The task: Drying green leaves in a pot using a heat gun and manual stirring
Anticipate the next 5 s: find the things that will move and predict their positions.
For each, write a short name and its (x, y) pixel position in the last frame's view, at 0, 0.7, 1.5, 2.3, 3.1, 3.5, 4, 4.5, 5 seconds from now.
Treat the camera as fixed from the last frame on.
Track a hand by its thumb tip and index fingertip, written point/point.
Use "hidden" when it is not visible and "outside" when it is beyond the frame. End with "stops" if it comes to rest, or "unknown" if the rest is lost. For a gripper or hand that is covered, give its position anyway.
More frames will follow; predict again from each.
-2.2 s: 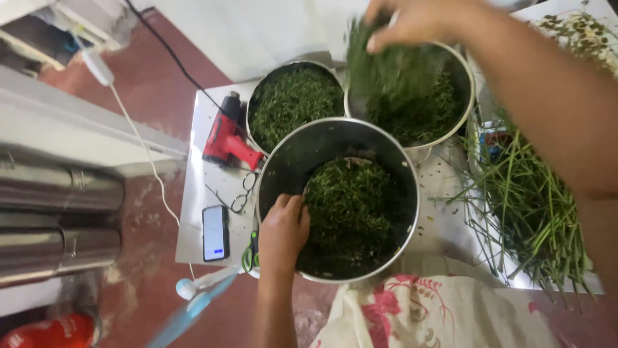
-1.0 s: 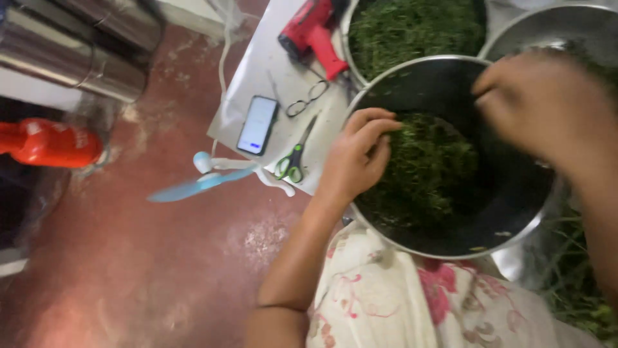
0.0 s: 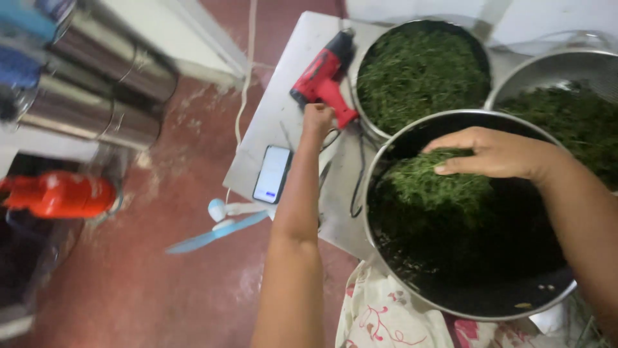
red heat gun: (322, 79) (306, 87) (176, 206) (407, 268) (429, 267) (424, 261) (411, 248) stops
bunch of green leaves: (439, 189) (438, 212) (433, 209) (458, 208) (449, 202) (444, 204) (440, 207) (451, 194) (442, 198)
left hand: (331, 109)/(329, 109) (324, 117)/(295, 105) (261, 240)/(225, 223) (398, 343)/(397, 309) (419, 328)/(415, 291) (425, 318)/(418, 288) (409, 299)/(401, 258) stops
right hand: (441, 169)/(424, 152) (439, 182)/(427, 161) (438, 197)/(438, 195) (463, 175)/(458, 159) (456, 183)/(455, 162) (455, 184)/(452, 162) (451, 176)/(451, 170) (455, 151)/(442, 139) (469, 179)/(455, 168)

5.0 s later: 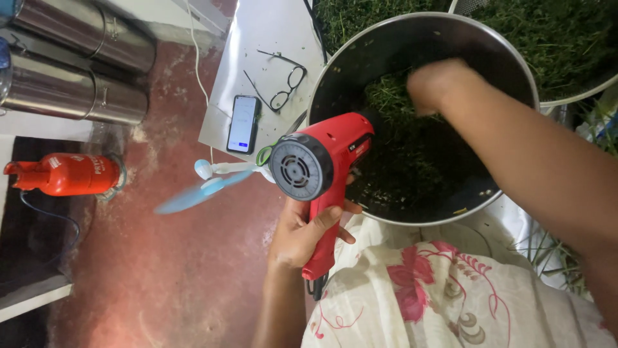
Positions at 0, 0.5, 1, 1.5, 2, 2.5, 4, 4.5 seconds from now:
red heat gun: (326, 155) (319, 160) (319, 159) (321, 160) (314, 178) (293, 204) (291, 189) (290, 193)
bunch of green leaves: (401, 126) (405, 123) (422, 87) (410, 125) (398, 129) (388, 121) (390, 76) (399, 136)
left hand: (341, 209)/(338, 176) (336, 214)/(331, 176) (335, 213)/(333, 177) (332, 228)/(344, 197) (321, 246)/(322, 211) (294, 274)/(315, 237) (287, 261)/(299, 261) (287, 261)/(299, 268)
right hand: (424, 100)/(413, 92) (418, 121)/(410, 108) (444, 46)/(422, 26) (441, 46)/(419, 45) (431, 177)/(413, 161) (382, 107)/(366, 93) (445, 53)/(407, 26) (424, 115)/(420, 96)

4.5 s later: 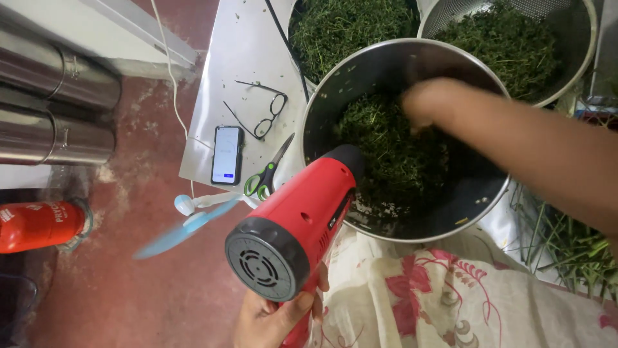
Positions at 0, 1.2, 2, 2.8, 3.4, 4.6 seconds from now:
red heat gun: (301, 219) (303, 224) (297, 222) (298, 223) (299, 152) (288, 165)
bunch of green leaves: (388, 150) (377, 119) (412, 141) (378, 147) (418, 136) (421, 160)
left hand: (311, 294)/(319, 298) (310, 295)/(312, 305) (304, 293)/(309, 291) (305, 288)/(310, 288) (303, 218)/(303, 176) (281, 240)/(286, 189)
right hand: (408, 129)/(400, 111) (417, 111)/(386, 90) (455, 122)/(425, 125) (399, 156)/(366, 128) (451, 109)/(423, 73) (433, 157)/(427, 169)

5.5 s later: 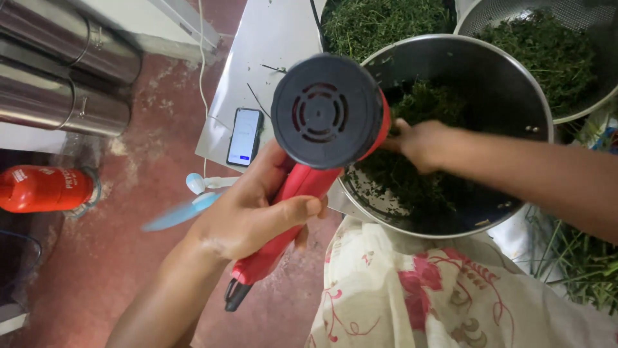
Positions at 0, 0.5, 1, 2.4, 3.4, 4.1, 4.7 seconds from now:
red heat gun: (323, 130) (329, 154) (318, 163) (394, 80) (348, 113) (336, 149) (378, 154)
bunch of green leaves: (420, 145) (452, 156) (451, 160) (426, 142) (420, 147) (420, 158) (428, 137)
left hand: (318, 205)/(324, 143) (319, 219)/(325, 162) (313, 229)/(314, 188) (369, 149)/(363, 126) (334, 194)/(335, 153) (328, 214)/(332, 153) (363, 221)/(370, 164)
right hand: (420, 157)/(386, 145) (482, 143)/(461, 148) (493, 132)/(470, 132) (424, 192)/(409, 173) (465, 115)/(449, 97) (412, 130)/(388, 125) (457, 88)/(428, 97)

